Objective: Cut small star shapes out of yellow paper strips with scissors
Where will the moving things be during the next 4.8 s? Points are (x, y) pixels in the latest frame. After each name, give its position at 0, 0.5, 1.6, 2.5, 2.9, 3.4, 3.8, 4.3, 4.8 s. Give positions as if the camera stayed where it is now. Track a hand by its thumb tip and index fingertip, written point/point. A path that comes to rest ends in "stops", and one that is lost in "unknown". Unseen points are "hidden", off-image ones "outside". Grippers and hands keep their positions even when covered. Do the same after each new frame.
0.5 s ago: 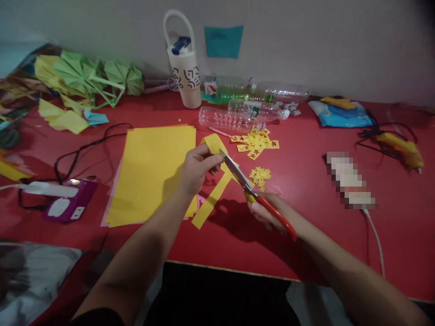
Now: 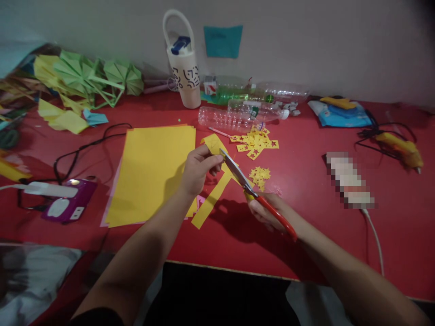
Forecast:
yellow paper strip with star cutouts: (215, 146) (215, 145) (224, 149) (225, 152) (229, 146) (229, 151) (230, 152) (231, 153) (230, 158)
right hand: (241, 202)/(260, 213) (240, 203)/(262, 212) (251, 207)/(265, 213) (248, 207)/(265, 213) (243, 202)/(262, 211) (245, 205)/(263, 213) (248, 205)/(263, 214) stops

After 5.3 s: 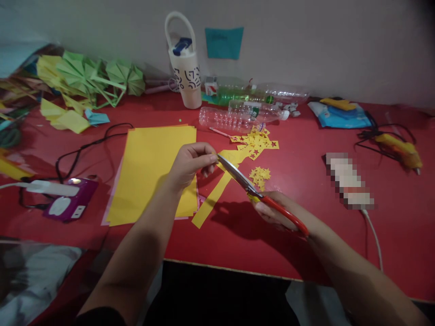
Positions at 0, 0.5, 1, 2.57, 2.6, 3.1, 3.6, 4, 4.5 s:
red-handled scissors: (254, 190) (253, 188) (250, 189) (250, 189) (250, 189) (253, 183) (278, 167) (299, 154) (298, 154)
yellow paper strip with star cutouts: (230, 158) (225, 148) (226, 151) (225, 154) (225, 154) (226, 176) (227, 196) stops
left hand: (218, 159)/(214, 161) (222, 157)/(216, 163) (226, 160)/(218, 167) (225, 159)/(215, 168) (224, 159)/(214, 168) (214, 155)/(207, 160) (241, 178)/(230, 182) (260, 174)/(251, 180) (256, 163)/(248, 169)
right hand: (249, 208)/(265, 213) (251, 201)/(264, 213) (251, 204)/(261, 215) (242, 203)/(260, 215) (242, 203)/(260, 216) (253, 192)/(259, 210) unknown

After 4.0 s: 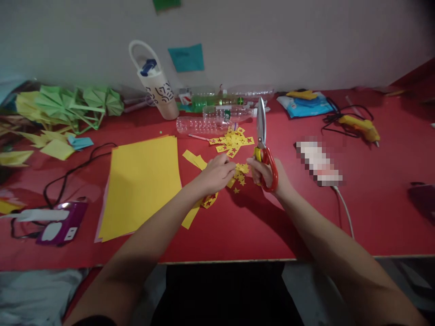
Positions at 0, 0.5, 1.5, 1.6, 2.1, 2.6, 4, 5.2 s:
red-handled scissors: (262, 148) (262, 147) (251, 160) (251, 160) (249, 160) (242, 166) (227, 184) (225, 185)
yellow paper strip with star cutouts: (209, 199) (209, 199) (213, 174) (215, 175) (228, 177) (215, 174) (201, 169) (201, 171)
left hand: (236, 170)/(230, 177) (232, 162)/(227, 167) (202, 173)/(198, 175) (203, 174)/(199, 176) (199, 160)/(197, 159) (212, 170)/(208, 173) (197, 162)/(194, 167) (198, 162)/(195, 168)
right hand: (243, 157)/(255, 169) (244, 158)/(256, 170) (229, 174)/(239, 176) (229, 175)/(239, 176) (229, 179)/(239, 179) (225, 177)/(234, 187) (222, 197)/(235, 203) (216, 196)/(237, 202)

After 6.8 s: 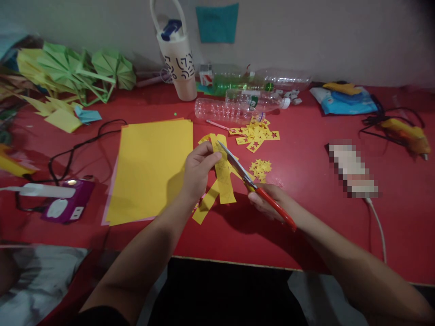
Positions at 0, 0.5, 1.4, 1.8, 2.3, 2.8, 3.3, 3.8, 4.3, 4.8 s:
yellow paper strip with star cutouts: (222, 163) (220, 163) (234, 159) (234, 159) (234, 159) (215, 160) (212, 145) stops
left hand: (222, 153)/(218, 158) (216, 149)/(209, 159) (224, 152)/(223, 162) (223, 153)/(221, 162) (222, 153)/(220, 162) (212, 148)/(204, 155) (216, 143)/(206, 146) (215, 149)/(210, 151) (217, 152)/(209, 153) (216, 154)/(209, 154)
right hand: (240, 196)/(263, 202) (239, 198)/(262, 202) (245, 199)/(248, 205) (241, 196)/(254, 209) (241, 197)/(254, 205) (239, 198)/(259, 205) (237, 196)/(259, 203) (238, 200)/(261, 204) (242, 198)/(262, 205) (246, 199)/(262, 207)

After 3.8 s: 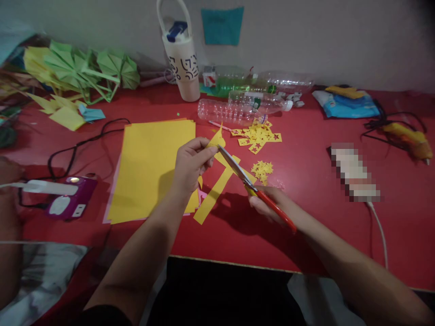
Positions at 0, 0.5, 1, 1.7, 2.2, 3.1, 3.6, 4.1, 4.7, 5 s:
yellow paper strip with star cutouts: (215, 144) (218, 145) (218, 146) (220, 147) (219, 148) (219, 148) (217, 154) (221, 161) (226, 162) (225, 161)
left hand: (219, 150)/(213, 151) (221, 153)/(213, 153) (219, 154)/(212, 154) (218, 157)/(211, 156) (217, 157)/(210, 157) (216, 157)/(210, 158) (220, 152)/(215, 158) (222, 152)/(209, 167) (225, 153)/(212, 167) (224, 153)/(213, 167)
right hand: (241, 200)/(262, 205) (244, 199)/(263, 206) (248, 200)/(264, 208) (247, 200)/(264, 207) (247, 201)/(267, 206) (246, 202)/(266, 206) (250, 198)/(261, 209) (248, 198)/(258, 209) (243, 198)/(259, 207) (243, 199)/(263, 207)

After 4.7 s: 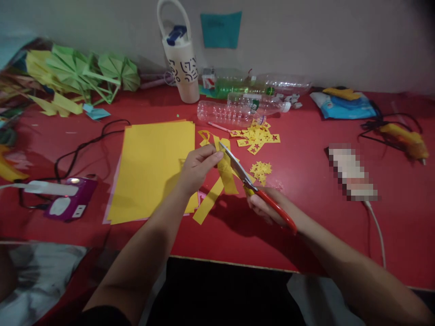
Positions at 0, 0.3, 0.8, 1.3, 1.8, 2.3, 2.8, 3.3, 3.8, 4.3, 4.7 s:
red-handled scissors: (250, 184) (250, 184) (251, 184) (252, 185) (257, 176) (256, 180) (250, 183) stops
yellow paper strip with star cutouts: (224, 162) (224, 161) (222, 161) (216, 162) (221, 147) (218, 142) (204, 140) stops
left hand: (223, 153)/(211, 167) (222, 154)/(212, 167) (221, 154)/(208, 167) (219, 153)/(208, 165) (208, 147)/(205, 141) (230, 151)/(219, 151) (215, 140)/(207, 162) (215, 147)/(210, 156) (217, 150)/(212, 157) stops
right hand: (242, 198)/(257, 207) (241, 199)/(261, 206) (241, 199)/(262, 206) (241, 199)/(263, 205) (245, 187)/(262, 200) (245, 194)/(263, 204) (241, 198)/(261, 204) (245, 200)/(257, 207) (244, 202)/(260, 207) (244, 199)/(260, 207) (245, 197)/(261, 207)

